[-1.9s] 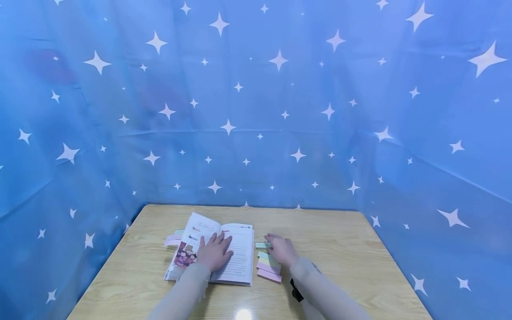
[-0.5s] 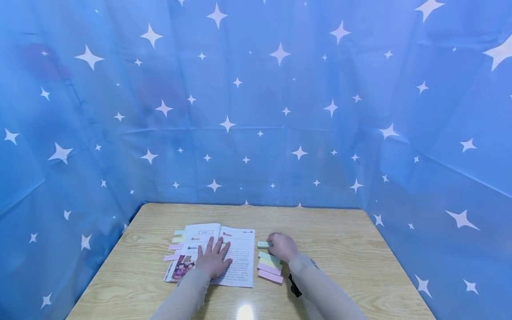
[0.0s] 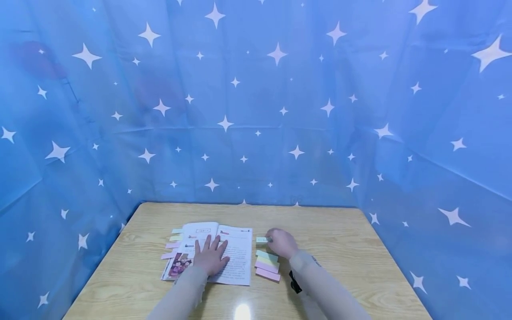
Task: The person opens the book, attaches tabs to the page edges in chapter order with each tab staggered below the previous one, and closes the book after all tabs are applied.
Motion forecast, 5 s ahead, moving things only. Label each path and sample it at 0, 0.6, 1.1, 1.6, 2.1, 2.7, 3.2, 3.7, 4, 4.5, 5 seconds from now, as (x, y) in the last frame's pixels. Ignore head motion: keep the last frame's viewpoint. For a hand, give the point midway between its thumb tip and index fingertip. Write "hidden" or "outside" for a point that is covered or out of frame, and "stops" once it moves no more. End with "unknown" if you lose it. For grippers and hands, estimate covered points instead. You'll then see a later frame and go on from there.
light green sticky tab pad: (263, 240) (262, 237) (257, 237) (253, 237) (250, 238) (253, 238) (253, 238) (250, 240) stops
left hand: (234, 250) (235, 247) (238, 239) (247, 237) (251, 240) stops
right hand: (273, 241) (270, 239) (266, 238) (261, 238) (258, 238) (262, 239) (265, 241) (262, 237) (260, 236) (256, 236) (254, 239)

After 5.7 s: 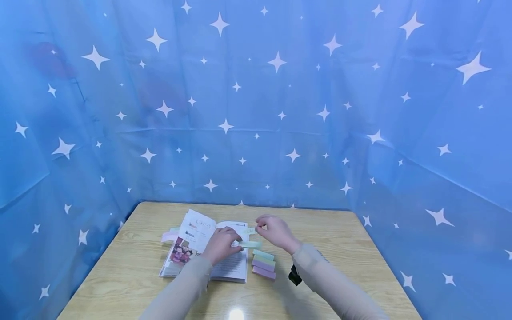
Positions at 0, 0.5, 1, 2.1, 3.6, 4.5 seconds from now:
light green sticky tab pad: (250, 244) (263, 277) (263, 278) (266, 271) stops
single light green labeled tab: (250, 231) (257, 232) (258, 234) (259, 237) (247, 264) (248, 264)
left hand: (248, 247) (260, 276) (259, 280) (263, 274) (244, 263) (246, 270)
right hand: (262, 229) (275, 233) (278, 234) (278, 237) (262, 263) (263, 262)

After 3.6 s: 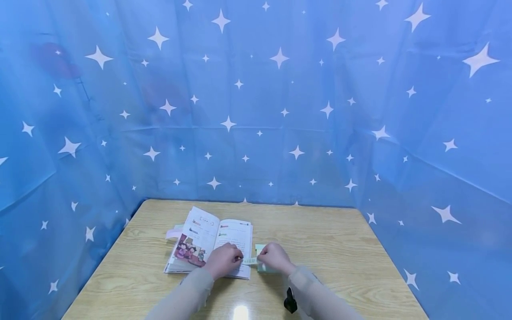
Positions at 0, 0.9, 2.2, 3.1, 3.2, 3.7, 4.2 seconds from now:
left hand: (248, 260) (249, 267) (255, 266) (256, 267) (255, 268) (228, 264) (216, 264)
right hand: (265, 260) (266, 260) (253, 290) (255, 295) stops

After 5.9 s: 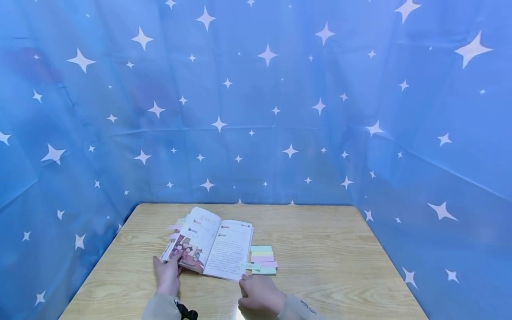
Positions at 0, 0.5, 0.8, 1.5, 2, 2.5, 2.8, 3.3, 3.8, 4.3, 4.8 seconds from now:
single light green labeled tab: (252, 266) (252, 266) (252, 266) (252, 266) (252, 266) (252, 266) (252, 266) (252, 266) (252, 266) (252, 266) (238, 263)
left hand: (176, 253) (185, 247) (181, 250) (178, 253) (182, 249) (198, 247) (207, 244) (227, 254) (234, 266) (233, 268) (227, 260)
right hand: (249, 301) (245, 297) (243, 294) (234, 289) (230, 288) (231, 288) (231, 288) (232, 288) (240, 301) (230, 284) (229, 290)

